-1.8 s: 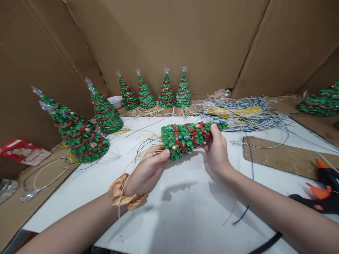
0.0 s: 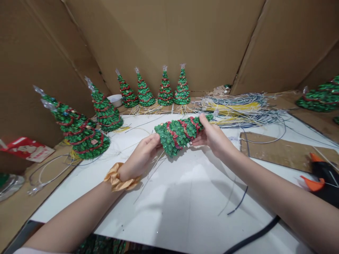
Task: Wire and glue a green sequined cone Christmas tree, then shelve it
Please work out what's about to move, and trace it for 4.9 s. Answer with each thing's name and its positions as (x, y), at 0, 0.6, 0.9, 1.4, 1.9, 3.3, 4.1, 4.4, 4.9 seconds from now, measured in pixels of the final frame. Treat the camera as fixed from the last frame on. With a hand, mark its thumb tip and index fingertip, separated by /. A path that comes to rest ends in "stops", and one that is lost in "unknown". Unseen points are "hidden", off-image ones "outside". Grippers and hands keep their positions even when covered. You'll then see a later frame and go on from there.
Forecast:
green sequined cone Christmas tree with red garland: (178, 134) (177, 133) (176, 133) (176, 132) (175, 134) (178, 134) (172, 133) (164, 126) (158, 130)
left hand: (162, 135)/(171, 137) (156, 128)/(169, 127) (155, 129)/(169, 125) (155, 129)/(168, 126) (153, 130)/(166, 127) (167, 142)/(171, 141) (150, 130)/(160, 127) (142, 127)/(151, 124) (147, 131)/(152, 129)
right hand: (200, 112)/(195, 130) (195, 114)/(196, 130) (195, 114)/(196, 130) (195, 115)/(195, 130) (193, 117)/(195, 131) (195, 117)/(193, 129) (191, 119)/(192, 127) (202, 109)/(207, 104) (247, 68)/(234, 89)

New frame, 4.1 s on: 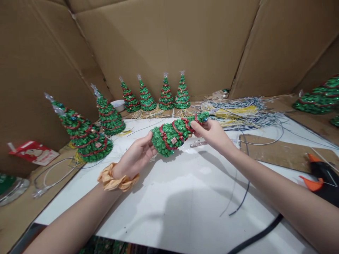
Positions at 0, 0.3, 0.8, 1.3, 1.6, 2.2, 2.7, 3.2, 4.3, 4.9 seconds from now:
green sequined cone Christmas tree with red garland: (174, 135) (165, 129) (160, 132) (160, 129) (160, 131) (163, 133) (163, 133) (164, 133) (172, 137) (173, 138)
thin yellow and white wire: hidden hidden hidden hidden hidden hidden hidden (220, 107) (262, 84) (240, 78)
left hand: (152, 132)/(161, 130) (145, 129)/(153, 126) (149, 133)/(154, 131) (150, 129)/(150, 129) (151, 131)/(150, 130) (154, 133)/(151, 133) (155, 134)/(151, 133) (155, 133)/(154, 136) (159, 143)/(165, 137) (163, 150)/(168, 139)
right hand: (191, 121)/(192, 129) (202, 112)/(206, 107) (241, 74)/(231, 93) (253, 82)/(246, 87) (220, 123)/(214, 121) (221, 124)/(219, 121) (220, 119)/(222, 119) (223, 107)/(224, 110) (254, 91)/(248, 83) (240, 96)/(241, 82)

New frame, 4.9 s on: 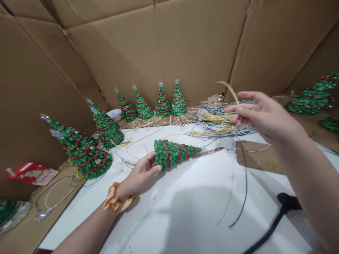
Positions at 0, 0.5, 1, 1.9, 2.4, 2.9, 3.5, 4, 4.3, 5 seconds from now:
thin yellow and white wire: (233, 94) (196, 134) (186, 146) (181, 154) (179, 157) (176, 159) hidden hidden hidden hidden
left hand: (163, 166)/(168, 154) (165, 169)/(167, 159) (167, 169)/(168, 155) (170, 168)/(172, 159) (171, 169)/(173, 157) (169, 169)/(173, 157) (169, 167)/(173, 155) (172, 159)/(170, 149) stops
right hand: (234, 111)/(234, 97) (197, 138)/(190, 140) (196, 146)/(187, 151) (189, 154)/(182, 157) (182, 156)/(183, 159) (180, 158)/(180, 162) (175, 151)/(176, 154) (176, 147)/(175, 148) (181, 147)/(180, 151) (182, 147)/(184, 149)

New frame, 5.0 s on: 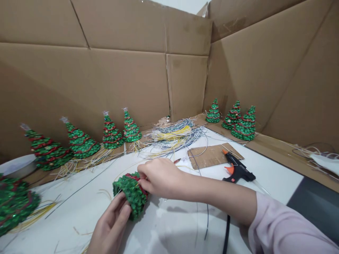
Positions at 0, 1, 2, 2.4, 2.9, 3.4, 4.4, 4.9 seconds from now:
thin yellow and white wire: hidden (143, 178) (140, 178) (142, 180) (141, 182) (149, 160) (141, 185) (139, 186)
right hand: (142, 179)/(146, 181) (151, 169)/(152, 172) (145, 174)/(149, 174) (145, 176)/(151, 176) (144, 178)/(151, 178) (140, 182)/(148, 183) (142, 184)/(146, 185) (142, 184)/(146, 187)

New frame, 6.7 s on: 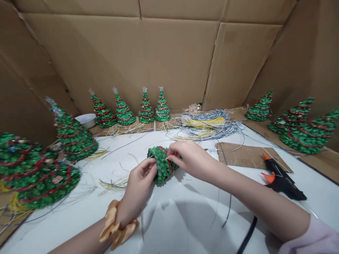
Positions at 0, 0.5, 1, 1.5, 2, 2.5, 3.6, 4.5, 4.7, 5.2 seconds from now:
thin yellow and white wire: (142, 217) (146, 207) (150, 207) (154, 208) (154, 207) (154, 210) (156, 216) (162, 203) (164, 205) (164, 209)
left hand: (162, 164)/(162, 164) (167, 164)/(169, 156) (170, 164)/(172, 156) (171, 167)/(170, 161) (170, 170)/(164, 164) (172, 167)/(173, 158) (173, 170)/(173, 160) (171, 168)/(168, 162) (171, 169)/(169, 167) (169, 173)/(169, 169)
right hand: (171, 157)/(171, 162) (170, 157)/(170, 162) (172, 156)/(171, 161) (169, 155)/(170, 161) (158, 171)/(158, 166) (179, 137)/(177, 143) (164, 184)/(168, 163) (170, 180)/(170, 165) (173, 181)/(170, 166) (171, 187)/(170, 169)

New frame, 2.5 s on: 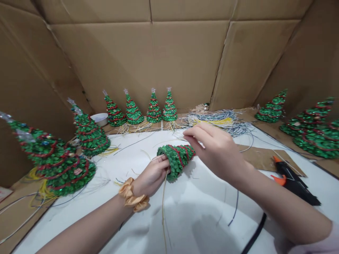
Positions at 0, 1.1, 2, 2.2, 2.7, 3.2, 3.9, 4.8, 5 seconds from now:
thin yellow and white wire: (164, 202) (165, 207) (170, 196) (172, 198) (172, 202) (173, 213) (175, 213) (167, 223) (170, 224)
left hand: (180, 164)/(181, 156) (181, 166)/(182, 157) (179, 165)/(176, 159) (179, 166)/(177, 163) (177, 169)/(177, 166) (177, 169)/(176, 165) (177, 170)/(174, 173) (183, 169)/(179, 169) (183, 169)/(178, 171)
right hand: (189, 135)/(186, 141) (172, 179)/(176, 160) (178, 176)/(178, 162) (181, 177)/(178, 163) (179, 183)/(178, 166) (175, 187)/(180, 167) (177, 176)/(185, 169) (180, 173)/(186, 167) (180, 173)/(186, 167)

